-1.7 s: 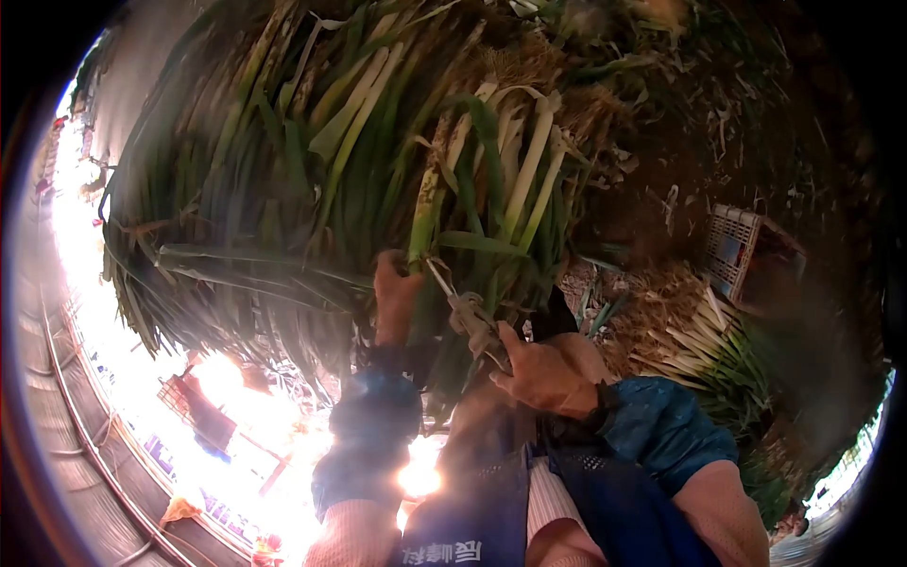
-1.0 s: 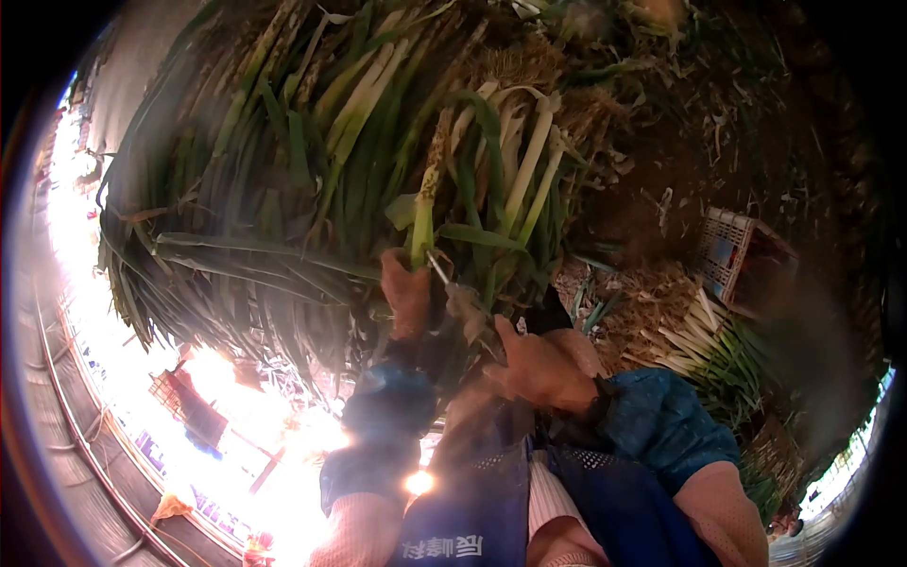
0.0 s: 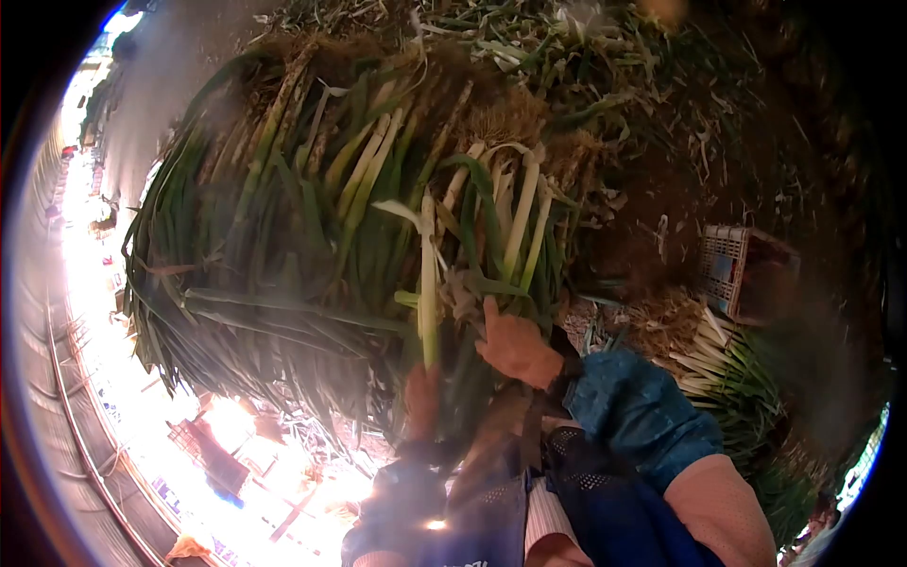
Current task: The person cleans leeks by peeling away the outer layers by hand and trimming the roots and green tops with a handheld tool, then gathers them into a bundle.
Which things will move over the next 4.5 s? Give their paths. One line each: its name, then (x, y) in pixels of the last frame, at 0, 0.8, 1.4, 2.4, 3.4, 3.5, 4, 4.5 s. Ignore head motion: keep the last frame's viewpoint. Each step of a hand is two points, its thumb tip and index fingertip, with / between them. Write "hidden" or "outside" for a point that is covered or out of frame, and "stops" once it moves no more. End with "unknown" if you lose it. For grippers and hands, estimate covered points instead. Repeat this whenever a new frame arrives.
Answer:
cloth-wrapped handheld peeling tool with metal nozzle: (461, 292) (518, 285) (556, 280) (507, 332) (493, 337) (496, 314) (496, 268) (484, 237)
leek: (428, 312) (497, 304) (545, 298) (541, 292) stops
leek: hidden hidden hidden (467, 268) (470, 275) (473, 276) (475, 293) (476, 297)

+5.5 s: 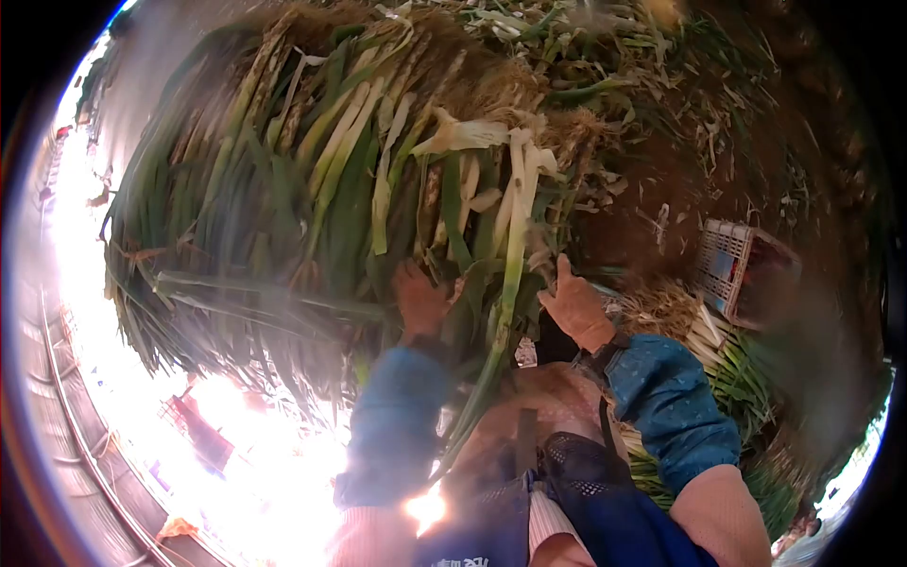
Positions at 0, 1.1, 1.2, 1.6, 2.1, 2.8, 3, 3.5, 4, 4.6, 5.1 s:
cloth-wrapped handheld peeling tool with metal nozzle: (540, 251) (501, 357) (486, 362) (493, 249) (465, 336) (491, 340) (483, 360) (475, 350) (478, 291) (471, 220) (474, 266)
leek: hidden hidden hidden (416, 234) (427, 273) (444, 266) (437, 266) (433, 282) (439, 267) (442, 262) (435, 269)
peeled leek leaf: (453, 191) (406, 272) (368, 131) (383, 124) (383, 124) hidden hidden hidden hidden hidden hidden
peeled leek leaf: (380, 220) (380, 220) (380, 220) (380, 220) (338, 268) (373, 299) (338, 348) stops
left hand: (446, 279)/(422, 258) (321, 248)/(335, 228) (252, 160)/(258, 139) (373, 218)/(378, 200) (432, 317)/(417, 306) (455, 300)/(440, 301) (442, 304)/(435, 304) (450, 329)/(427, 303) (455, 328)/(429, 300) (445, 334)/(433, 303) (441, 344)/(423, 311)
right hand: (541, 298)/(560, 262) (525, 404)/(533, 354) (513, 409)/(517, 359) (498, 309)/(516, 265) (488, 390)/(503, 339) (506, 394)/(526, 347) (505, 410)/(519, 363) (495, 400)/(513, 351) (496, 341)/(514, 300) (484, 266)/(507, 222) (489, 321)/(512, 273)

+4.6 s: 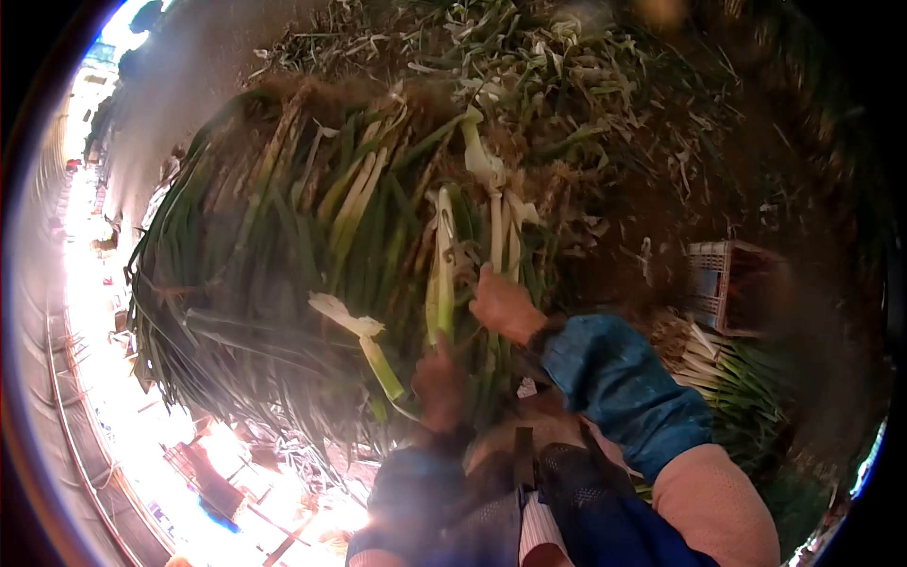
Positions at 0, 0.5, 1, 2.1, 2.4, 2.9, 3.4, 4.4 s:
cloth-wrapped handheld peeling tool with metal nozzle: (465, 262) (470, 298) (485, 421) (464, 275) (463, 275) (465, 298) (475, 266) (529, 251)
leek: (444, 298) (434, 305) (417, 334) (425, 344) (419, 342) (421, 296) (502, 307) (493, 295)
peeled leek leaf: (368, 343) (368, 343) (368, 343) (368, 343) (368, 343) (368, 343) (368, 343) (452, 382)
left hand: (450, 358)/(438, 332) (447, 365)/(430, 339) (430, 367)/(438, 365) (439, 385)/(436, 370) (440, 395)/(430, 376) (434, 378)/(423, 350) (509, 387)/(493, 362) (446, 347)/(426, 338)
right hand: (478, 298)/(494, 262) (485, 342)/(501, 302) (510, 455)/(518, 409) (478, 315)/(491, 283) (477, 306)/(493, 273) (489, 324)/(498, 294) (504, 291)/(508, 265) (540, 290)/(549, 257)

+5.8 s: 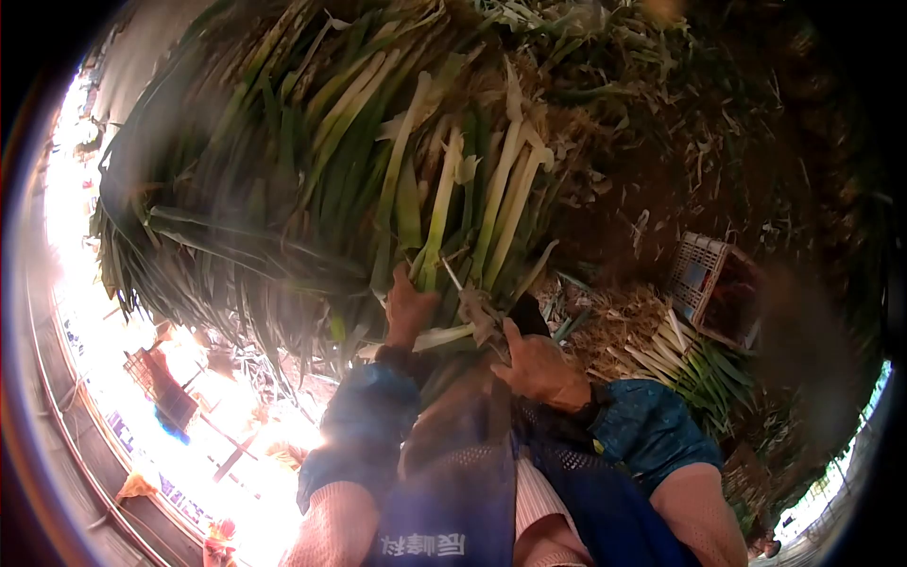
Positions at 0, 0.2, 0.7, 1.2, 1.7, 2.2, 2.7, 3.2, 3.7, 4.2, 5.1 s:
cloth-wrapped handheld peeling tool with metal nozzle: (476, 312) (474, 316) (481, 255) (482, 226) (463, 250) (506, 235) (513, 214) (447, 230) (455, 236) (426, 229) (455, 299)
leek: (434, 248) (434, 245) (453, 224) (433, 254) (424, 278) (466, 226) (474, 235) (467, 204) stops
leek: hidden hidden hidden hidden hidden hidden hidden (334, 138) (336, 137) (337, 135) (422, 226)
peeled leek leaf: (387, 198) (387, 198) (387, 198) (387, 198) (387, 198) (387, 198) (387, 198) (388, 149) (448, 29) hidden hidden
left hand: (434, 293)/(406, 261) (433, 292)/(405, 263) (454, 256)/(445, 252) (434, 303)/(432, 296) (430, 325)/(425, 312) (467, 277)/(456, 261) (457, 274)/(455, 261) (402, 189)/(395, 186) (423, 0)/outside (349, 164)/(330, 158) (422, 266)/(411, 262)
right hand: (499, 367)/(513, 322) (498, 367)/(508, 324) (493, 307)/(512, 264) (488, 278)/(507, 239) (474, 292)/(492, 253) (508, 281)/(534, 245) (512, 255)/(535, 224) (461, 284)/(482, 243) (465, 285)/(481, 251) (437, 281)/(457, 243) (470, 347)/(490, 302)

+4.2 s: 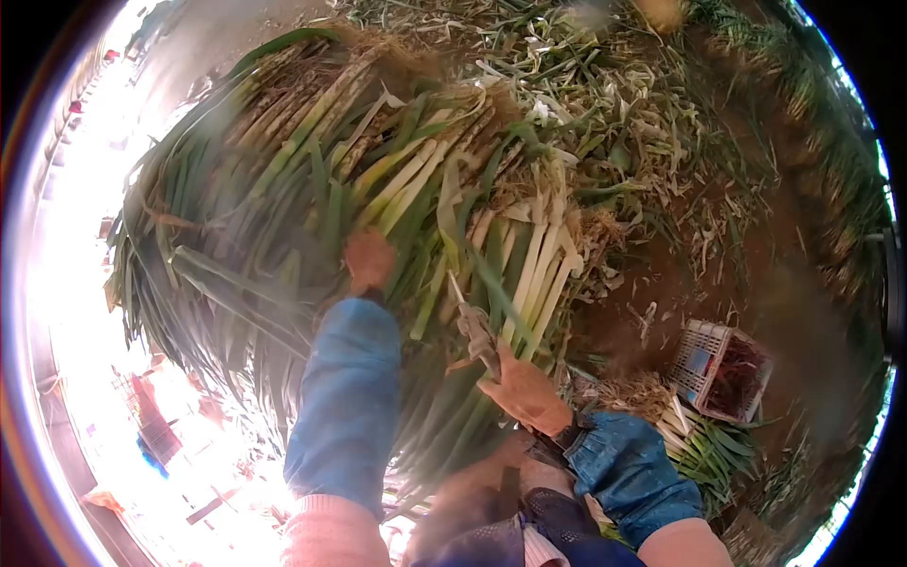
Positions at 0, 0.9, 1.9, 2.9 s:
cloth-wrapped handheld peeling tool with metal nozzle: (476, 333) (496, 399) (498, 304) (513, 325)
leek: (384, 220) (462, 325) (454, 333) (516, 300)
left hand: (392, 252)/(374, 242) (456, 363)/(445, 357) (448, 374)/(446, 372) (393, 275)/(388, 265)
right hand: (485, 384)/(503, 348) (509, 444)/(527, 403) (502, 348)/(522, 313) (514, 374)/(536, 343)

